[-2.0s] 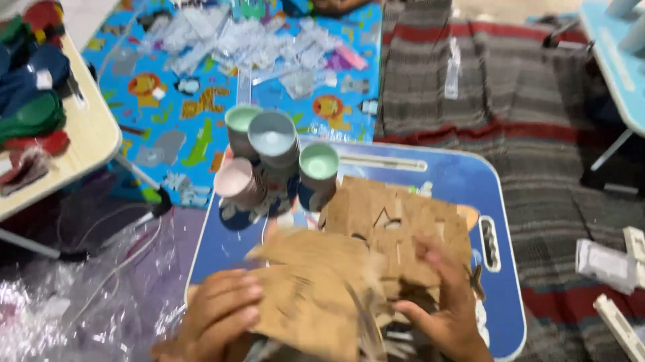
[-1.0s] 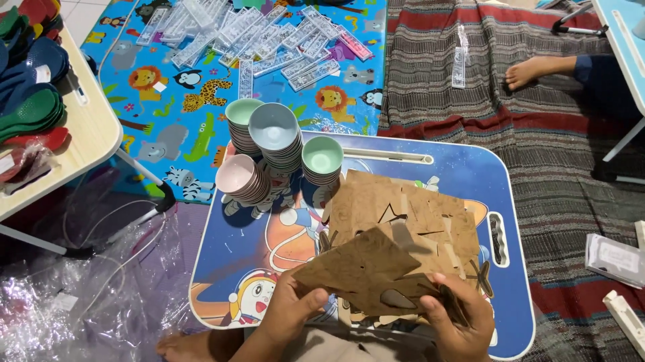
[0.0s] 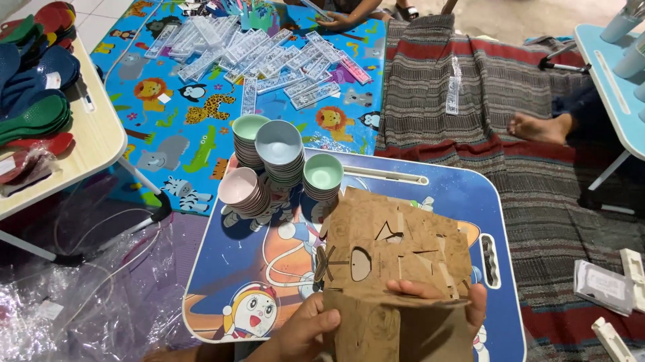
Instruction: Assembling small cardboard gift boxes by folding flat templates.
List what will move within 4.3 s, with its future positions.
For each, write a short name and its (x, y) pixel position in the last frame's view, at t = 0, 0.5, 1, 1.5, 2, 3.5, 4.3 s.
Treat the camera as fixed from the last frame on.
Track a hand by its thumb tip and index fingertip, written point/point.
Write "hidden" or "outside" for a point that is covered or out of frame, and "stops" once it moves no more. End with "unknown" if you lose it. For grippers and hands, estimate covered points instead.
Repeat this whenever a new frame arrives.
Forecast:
brown cardboard gift box template: (395, 324) (402, 313) (402, 319) (398, 309) (393, 312) (389, 313) (390, 291)
left hand: (341, 314)/(368, 308) (328, 331)/(338, 260) (355, 350)/(366, 311) (376, 345)/(378, 304) (377, 357)/(387, 303) outside/(385, 345) (381, 327)/(387, 291)
right hand: (477, 288)/(406, 286) (481, 284)/(416, 276) (445, 305)/(377, 276) (456, 341)/(441, 316) (427, 338)/(426, 306) (395, 347)/(386, 324) (401, 321)/(395, 309)

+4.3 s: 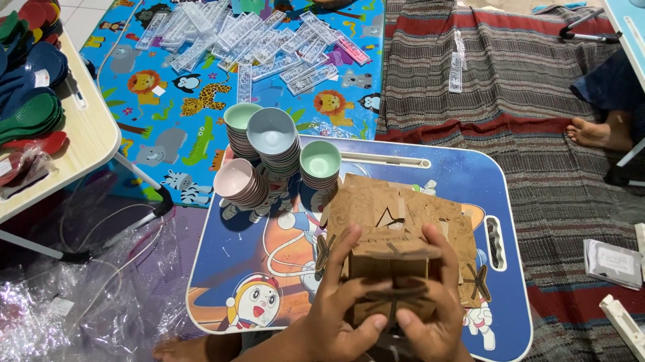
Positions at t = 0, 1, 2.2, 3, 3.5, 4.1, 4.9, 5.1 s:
brown cardboard gift box template: (390, 282) (422, 267) (400, 238) (394, 235) (394, 229) (394, 227) (396, 224) (401, 214)
left hand: (381, 319)/(387, 282) (394, 321)/(415, 257) (401, 259)/(375, 183) (394, 240)/(387, 176) (393, 230)/(383, 170) (385, 235)/(374, 159) (389, 221)/(372, 148) (407, 229)/(379, 158)
right hand: (402, 312)/(396, 300) (451, 266)/(445, 266) (436, 253)/(418, 215) (401, 262)/(389, 245) (404, 243)/(403, 238) (403, 251)/(406, 247) (412, 256)/(411, 261) (405, 253)/(404, 254)

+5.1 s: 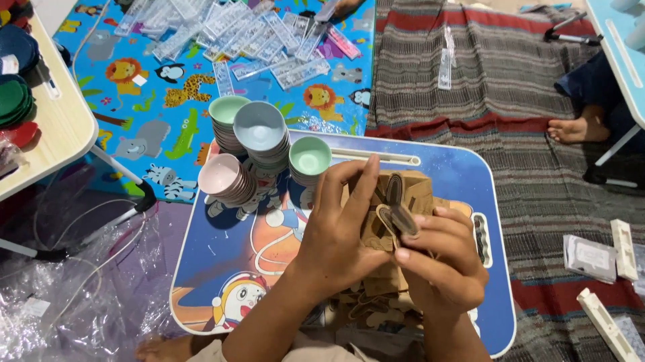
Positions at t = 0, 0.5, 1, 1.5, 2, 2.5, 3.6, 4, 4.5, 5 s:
brown cardboard gift box template: (395, 216) (402, 215) (399, 213) (393, 214) (391, 230) (386, 267) (383, 297) (379, 304) (380, 314) (373, 303)
left hand: (400, 231)/(374, 159) (405, 250)/(401, 191) (396, 263)/(401, 224) (372, 252)/(392, 236) (385, 250)/(391, 248) (377, 253)/(381, 268) (386, 296)/(386, 302) (369, 288)/(380, 301) (385, 299)/(390, 308) (368, 278)/(378, 294)
right hand: (398, 256)/(398, 257) (407, 259)/(400, 270) (428, 292)/(452, 270) (419, 251)/(406, 248) (413, 258)/(404, 258) (415, 275)/(401, 272) (416, 297)/(401, 293) (400, 306)/(390, 301) (408, 283)/(398, 287) (389, 301)/(390, 307)

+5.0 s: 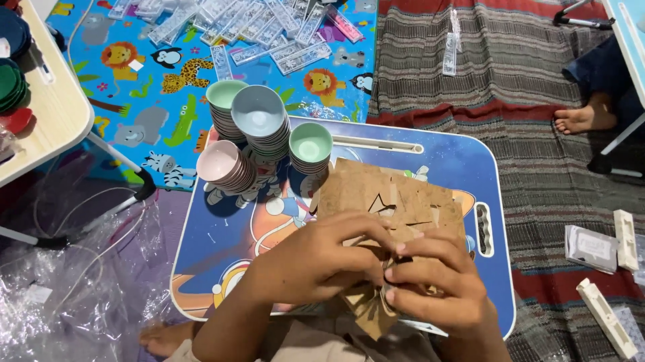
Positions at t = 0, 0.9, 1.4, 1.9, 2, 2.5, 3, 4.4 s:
brown cardboard gift box template: (375, 290) (363, 334) (360, 320) (357, 311) (359, 303) (368, 251) (371, 217) (371, 207)
left hand: (370, 265)/(380, 281) outside/(385, 339) outside/(379, 285) (327, 347)/(384, 266) (337, 342)/(386, 264) (365, 294)/(374, 209) (379, 259)/(335, 207) (387, 251)/(375, 210)
right hand: (390, 288)/(392, 294) (401, 357)/(395, 344) (387, 327)/(377, 315) (389, 313)/(391, 306) (392, 306)/(394, 298) (403, 240)/(397, 242) (414, 214)/(430, 180) (403, 309)/(395, 225)

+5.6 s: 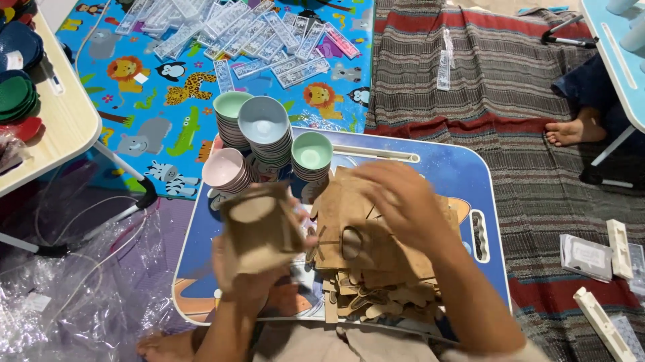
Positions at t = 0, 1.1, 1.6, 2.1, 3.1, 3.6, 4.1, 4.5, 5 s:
brown cardboard gift box template: (260, 231) (325, 207) (386, 215) (384, 236) (372, 232) (377, 235) (383, 232) (378, 234) (399, 236)
left hand: (233, 231)/(269, 190) (283, 197)/(327, 188) (337, 261)/(351, 200) (364, 280)/(356, 213) (350, 281)/(352, 209) (363, 288)/(339, 223) (360, 346)/(365, 262) (335, 257)/(332, 225) (386, 287)/(394, 222)
right hand: (363, 191)/(353, 172) (356, 255)/(348, 178) (379, 264)/(416, 202) (461, 320)/(420, 231) (395, 292)/(385, 222) (425, 288)/(434, 241) (428, 227)/(470, 179) (419, 216)/(438, 165) (430, 202)/(451, 199)

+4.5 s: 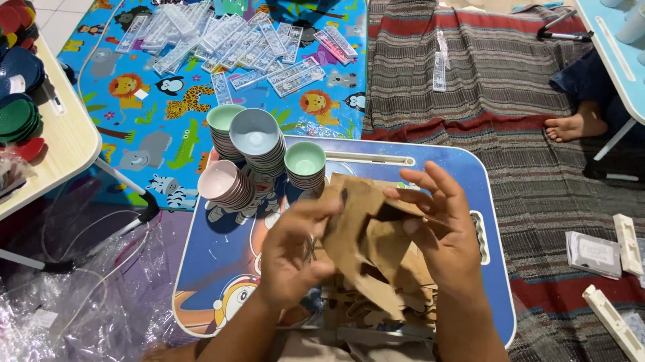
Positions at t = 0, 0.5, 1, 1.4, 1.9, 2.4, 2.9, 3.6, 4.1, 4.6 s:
brown cardboard gift box template: (368, 239) (389, 240) (385, 243) (380, 232) (379, 229) (376, 229) (372, 225) (359, 205) (363, 203) (363, 200)
left hand: (324, 265)/(321, 233) (377, 292)/(383, 227) (379, 282)/(381, 231) (369, 260)/(367, 210) (364, 254)/(368, 202) (360, 247)/(366, 202) (377, 249)/(372, 203) (354, 222)/(335, 175) (366, 244)/(351, 191) (377, 245)/(339, 195)
right hand: (409, 219)/(426, 168) (420, 205)/(440, 201) (426, 202)/(400, 204) (432, 211)/(422, 174) (392, 235)/(397, 214) (388, 230)/(396, 217) (389, 221)/(395, 205) (386, 278)/(383, 220) (387, 218)/(400, 212) (377, 221)/(397, 225)

